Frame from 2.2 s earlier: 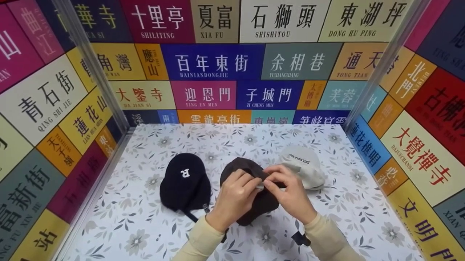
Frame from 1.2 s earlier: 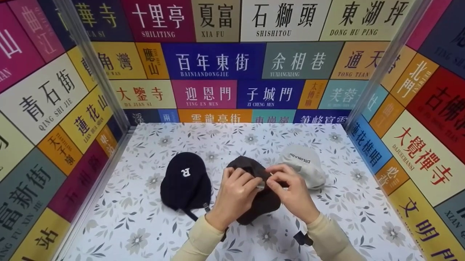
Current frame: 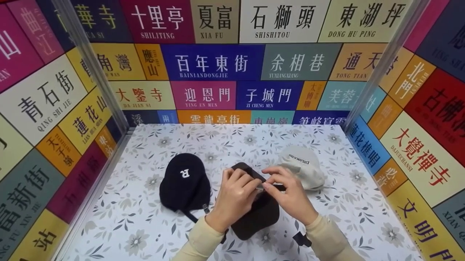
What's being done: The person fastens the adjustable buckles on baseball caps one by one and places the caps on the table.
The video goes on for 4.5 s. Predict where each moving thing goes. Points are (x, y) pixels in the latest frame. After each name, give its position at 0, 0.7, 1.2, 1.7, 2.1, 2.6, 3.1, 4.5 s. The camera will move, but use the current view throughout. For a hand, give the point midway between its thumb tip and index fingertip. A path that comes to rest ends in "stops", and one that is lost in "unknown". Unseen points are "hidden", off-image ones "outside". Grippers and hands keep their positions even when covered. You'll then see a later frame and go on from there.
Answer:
right hand: (269, 182) (271, 184) (272, 184) (272, 181) (266, 185) (265, 187) (265, 189) (262, 176)

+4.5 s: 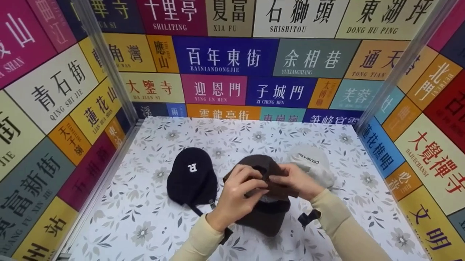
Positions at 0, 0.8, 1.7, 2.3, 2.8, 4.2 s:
brown baseball cap: (260, 191) (259, 124) (253, 155) (253, 158) (263, 159) (263, 159)
left hand: (271, 184) (250, 177) (250, 177) (241, 145) (214, 123) (208, 175)
right hand: (272, 174) (275, 116) (259, 164) (264, 164) (289, 185) (286, 215)

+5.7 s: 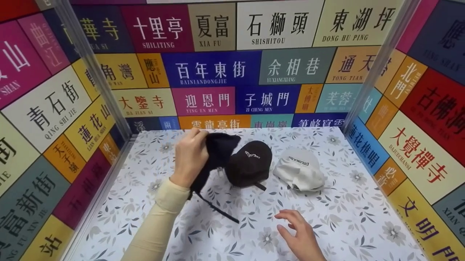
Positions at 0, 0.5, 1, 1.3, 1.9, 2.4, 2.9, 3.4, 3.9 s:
navy baseball cap with white R: (212, 157) (246, 188) (255, 214) (256, 211) (254, 204) (252, 197) (246, 196) (243, 192) (242, 191)
left hand: (210, 134) (247, 158) (261, 184) (260, 184) (259, 175) (258, 170) (269, 176) (273, 215) (267, 209)
right hand: (280, 216) (279, 217) (279, 226) (281, 226) (270, 210) (264, 205) (274, 185) (276, 180) (275, 176)

